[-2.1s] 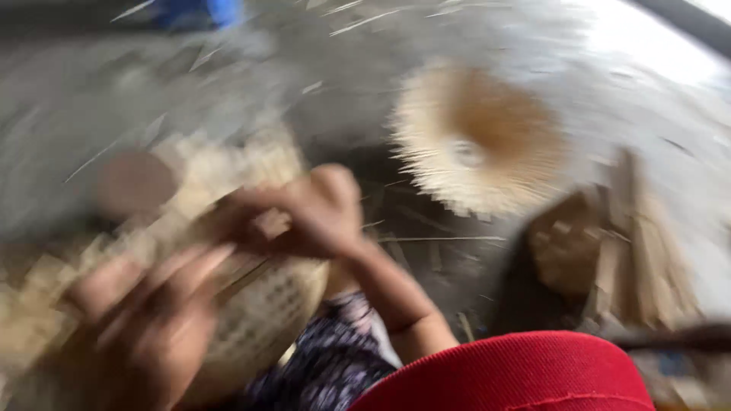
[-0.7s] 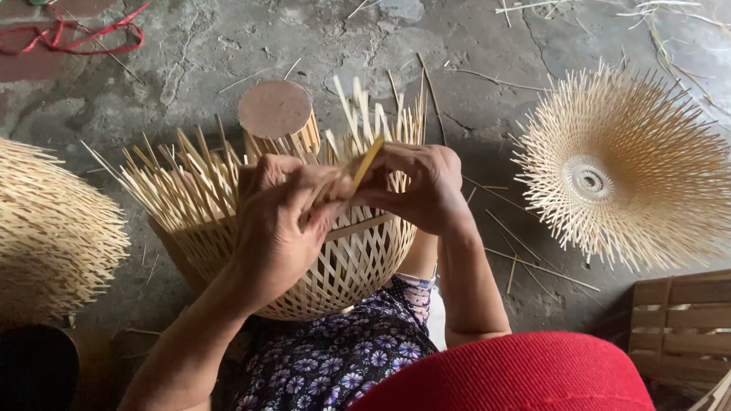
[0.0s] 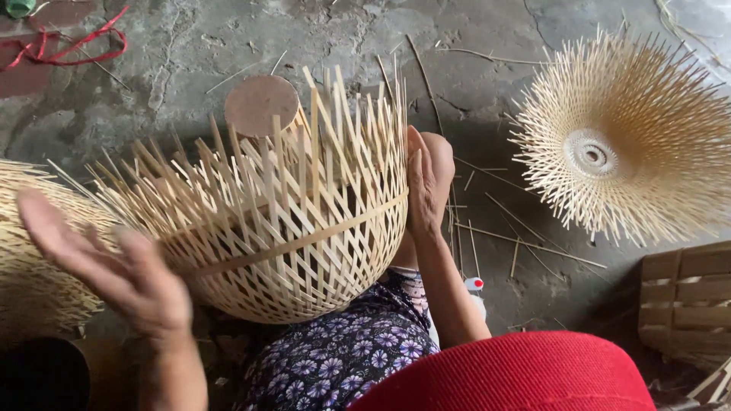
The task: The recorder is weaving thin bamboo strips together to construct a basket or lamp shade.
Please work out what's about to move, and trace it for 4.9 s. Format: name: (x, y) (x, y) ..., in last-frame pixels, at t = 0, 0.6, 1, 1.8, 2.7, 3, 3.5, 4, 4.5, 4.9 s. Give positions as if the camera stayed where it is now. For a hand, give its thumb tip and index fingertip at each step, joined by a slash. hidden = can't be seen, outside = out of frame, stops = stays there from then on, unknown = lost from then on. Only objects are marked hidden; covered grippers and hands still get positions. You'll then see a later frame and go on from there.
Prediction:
partly woven bamboo lattice basket: (280, 217) (278, 228) (269, 237) (270, 235) (267, 239) (265, 239) (274, 237) stops
left hand: (153, 235)/(55, 226) (145, 242)/(156, 223) (253, 228)/(226, 184) (296, 226)/(258, 199) (303, 222)/(273, 220) (309, 222)/(283, 196) (314, 212)/(307, 203) (318, 220)/(290, 176) (317, 225)/(298, 190) (320, 212)/(305, 209)
right hand: (419, 156)/(413, 134) (410, 164)/(410, 134) (292, 216)/(295, 151) (309, 208)/(319, 193) (316, 212)/(318, 198) (330, 214)/(329, 208) (339, 190)/(338, 173) (331, 205)/(333, 187) (334, 211)/(340, 196) (328, 209)/(334, 193)

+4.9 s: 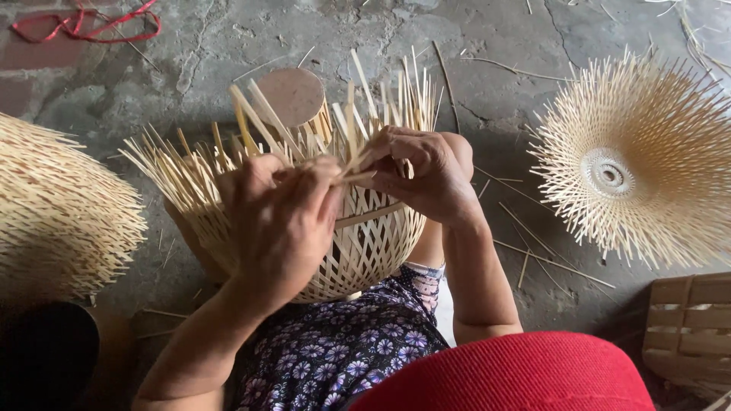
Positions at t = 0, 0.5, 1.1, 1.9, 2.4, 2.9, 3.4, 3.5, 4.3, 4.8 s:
left hand: (351, 188)/(339, 181) (339, 190)/(330, 164) (357, 194)/(337, 146) (204, 183)/(126, 151) (179, 204)/(161, 193) (300, 197)/(275, 155) (324, 192)/(314, 194) (333, 196)/(310, 183) (340, 200)/(329, 201) (332, 192)/(323, 162)
right hand: (358, 186)/(366, 171) (363, 174)/(351, 145) (391, 193)/(389, 184) (443, 141)/(442, 161) (436, 160)/(446, 125) (320, 190)/(320, 150) (338, 194)/(349, 185) (341, 194)/(346, 178) (366, 153)/(366, 144) (352, 171)/(358, 139)

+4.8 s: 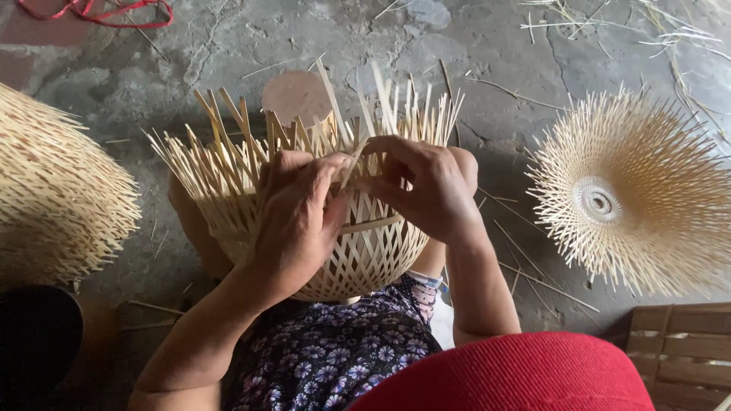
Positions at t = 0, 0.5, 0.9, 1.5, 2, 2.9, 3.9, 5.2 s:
left hand: (346, 191)/(344, 160) (353, 194)/(351, 137) (363, 190)/(365, 191) (368, 186)/(373, 188) (371, 188)/(361, 136) (189, 174)/(99, 137) (269, 200)/(257, 184) (348, 220)/(331, 213)
right hand: (366, 172)/(375, 142) (368, 199)/(375, 197) (377, 188)/(396, 186) (383, 189)/(388, 157) (404, 197)/(406, 192) (460, 175)/(443, 148) (410, 174)/(405, 169) (362, 220)/(367, 207)

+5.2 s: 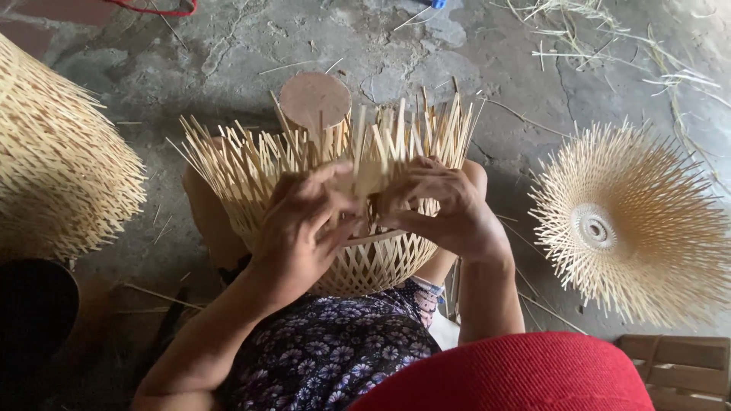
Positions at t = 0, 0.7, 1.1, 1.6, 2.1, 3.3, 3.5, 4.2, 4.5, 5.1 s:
partly woven bamboo lattice basket: (337, 203) (331, 203) (330, 200) (328, 202) (330, 198) (328, 199) (330, 199) (330, 195) (328, 194) (320, 196)
left hand: (365, 219)/(351, 210) (364, 210)/(356, 193) (372, 220)/(364, 220) (371, 213)/(366, 211) (381, 200)/(377, 187) (386, 208)/(392, 207) (377, 196)/(376, 174) (387, 196)/(386, 167) (389, 196)/(388, 166) (384, 197)/(385, 168)
right hand: (381, 220)/(387, 208) (386, 219)/(387, 207) (385, 199)/(389, 181) (387, 192)/(386, 174) (404, 191)/(405, 174) (396, 200)/(403, 195) (406, 220)/(408, 212) (381, 256)/(381, 243) (377, 251)/(378, 252) (368, 264)/(374, 265)

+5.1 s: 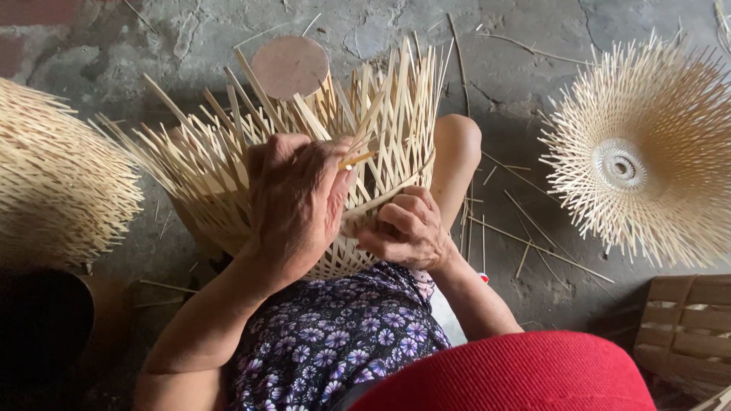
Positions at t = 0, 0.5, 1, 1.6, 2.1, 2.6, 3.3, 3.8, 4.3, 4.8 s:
partly woven bamboo lattice basket: (291, 180) (293, 183) (295, 180) (296, 192) (305, 184) stops
left hand: (357, 174)/(351, 142) (357, 178)/(352, 142) (353, 177)/(346, 145) (151, 198)/(181, 172) (224, 189)/(209, 179) (323, 202)/(309, 170) (330, 185)/(320, 167) (333, 191)/(305, 152) (331, 185)/(309, 141) (331, 183)/(321, 161)
right hand: (358, 245)/(361, 247) (369, 229)/(356, 249) (439, 175)/(443, 167) (457, 168)/(448, 129) (438, 171)/(450, 138) (433, 175)/(431, 157) (409, 164)/(411, 160) (401, 164)/(402, 166) (446, 162)/(451, 153) (435, 167)/(440, 158)

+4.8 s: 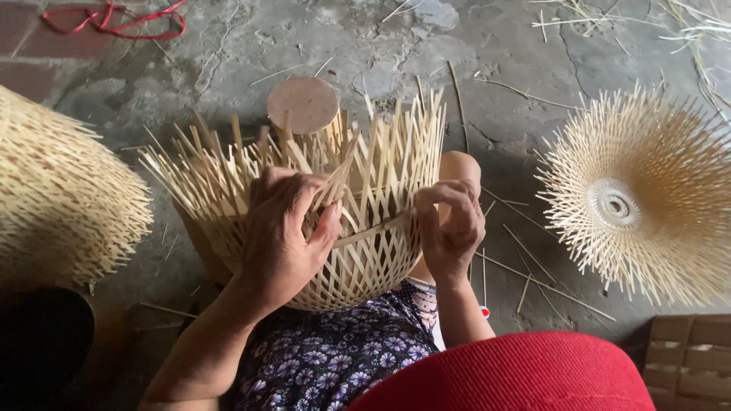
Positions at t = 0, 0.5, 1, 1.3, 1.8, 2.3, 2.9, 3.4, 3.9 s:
partly woven bamboo lattice basket: (311, 211) (306, 219) (304, 220) (304, 222) (287, 227) (289, 219) (280, 219) (281, 221) (299, 213)
left hand: (337, 206)/(328, 187) (337, 214)/(333, 195) (332, 224)/(305, 181) (336, 224)/(317, 185) (324, 220)/(292, 180) (330, 183)/(305, 153) (321, 167)/(289, 126) (321, 173)/(292, 138) (327, 184)/(302, 149)
right hand: (434, 193)/(438, 185) (368, 230)/(365, 217) (354, 204)/(360, 199) (351, 210)/(362, 202) (465, 165)/(489, 127) (483, 205)/(484, 199) (433, 232)/(437, 230) (422, 242)/(426, 244) (347, 296)/(345, 295)

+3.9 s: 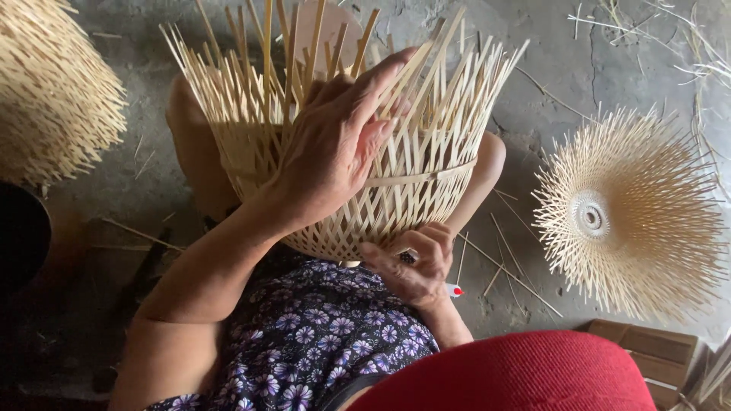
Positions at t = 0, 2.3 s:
right hand: (360, 251)/(367, 248) (460, 242)/(464, 243)

